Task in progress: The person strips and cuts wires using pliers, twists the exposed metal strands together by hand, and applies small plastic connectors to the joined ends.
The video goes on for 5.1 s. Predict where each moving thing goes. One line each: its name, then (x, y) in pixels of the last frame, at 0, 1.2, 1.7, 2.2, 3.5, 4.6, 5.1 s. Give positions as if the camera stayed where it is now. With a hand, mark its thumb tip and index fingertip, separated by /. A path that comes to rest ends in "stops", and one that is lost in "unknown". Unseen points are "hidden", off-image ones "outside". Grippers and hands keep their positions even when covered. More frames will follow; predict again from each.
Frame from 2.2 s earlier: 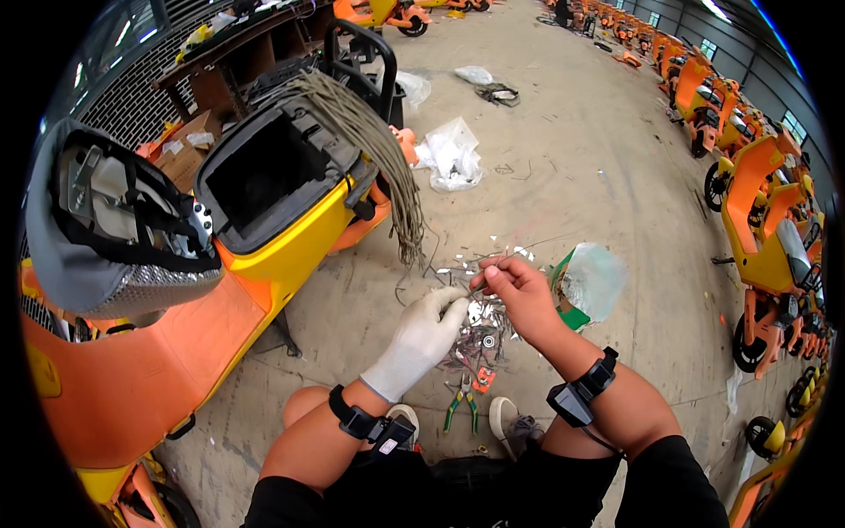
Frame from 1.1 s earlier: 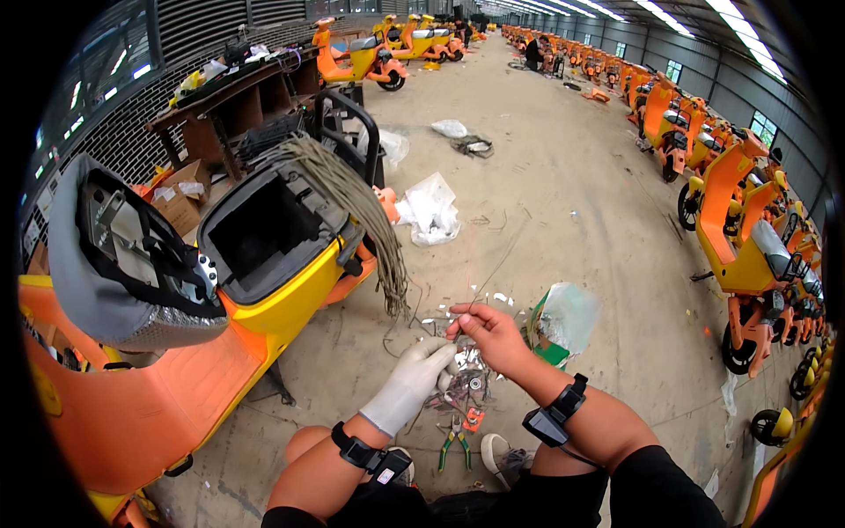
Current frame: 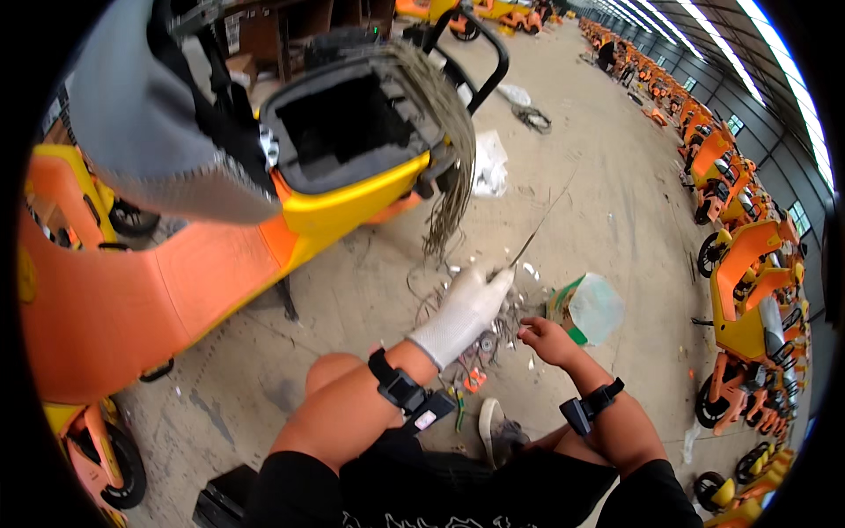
green and yellow handled pliers: (458, 407) hidden hidden hidden (474, 363) (509, 423) (485, 403)
thin black and red wires: (520, 253) (554, 264) (545, 266) (520, 255) hidden (494, 388) (482, 380)
left hand: (510, 274)/(509, 279) (539, 281)/(537, 288) (534, 281)/(534, 290) (512, 271)/(512, 277) (502, 265)/(504, 275) (482, 395)/(482, 408) (480, 387)/(481, 398)
right hand: (522, 332)/(524, 324) (434, 410)/(441, 415) (411, 416)/(411, 413) (417, 416)/(418, 418) (496, 380)/(476, 369) (502, 450)/(499, 441) (479, 428)/(481, 425)

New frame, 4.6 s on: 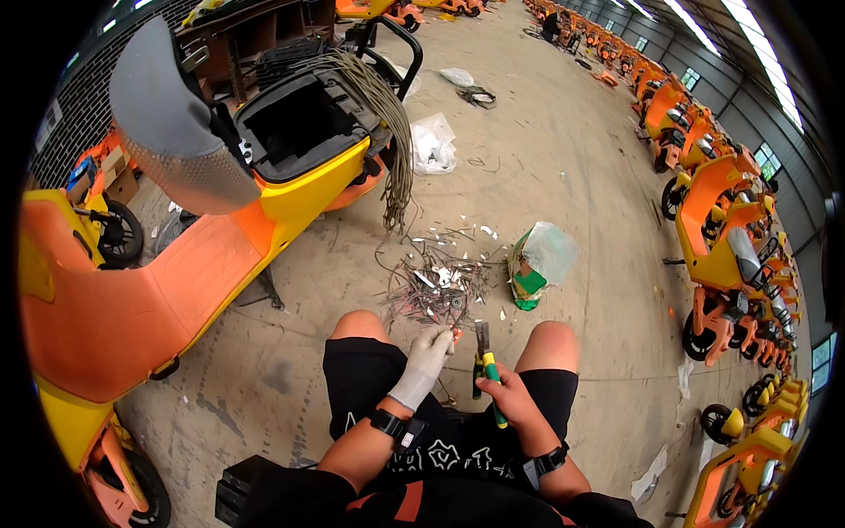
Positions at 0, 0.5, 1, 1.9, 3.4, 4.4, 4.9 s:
green and yellow handled pliers: (486, 366) (462, 352) (461, 364) (463, 362) (466, 359) (459, 362) (456, 359)
thin black and red wires: (458, 325) (448, 321) (441, 329) (442, 330) (450, 326) (444, 336) (444, 339)
left hand: (449, 333)/(451, 345) (447, 327)/(450, 338) (445, 345)/(444, 352) (446, 345)/(446, 351) (450, 339)/(447, 336) (444, 343)/(439, 348) (440, 342)/(434, 349)
right hand: (477, 382)/(474, 376) (455, 368)/(457, 366) (457, 385)/(460, 381) (455, 376)/(454, 375) (459, 369)/(456, 374) (451, 376)/(452, 369) (450, 374)/(455, 369)

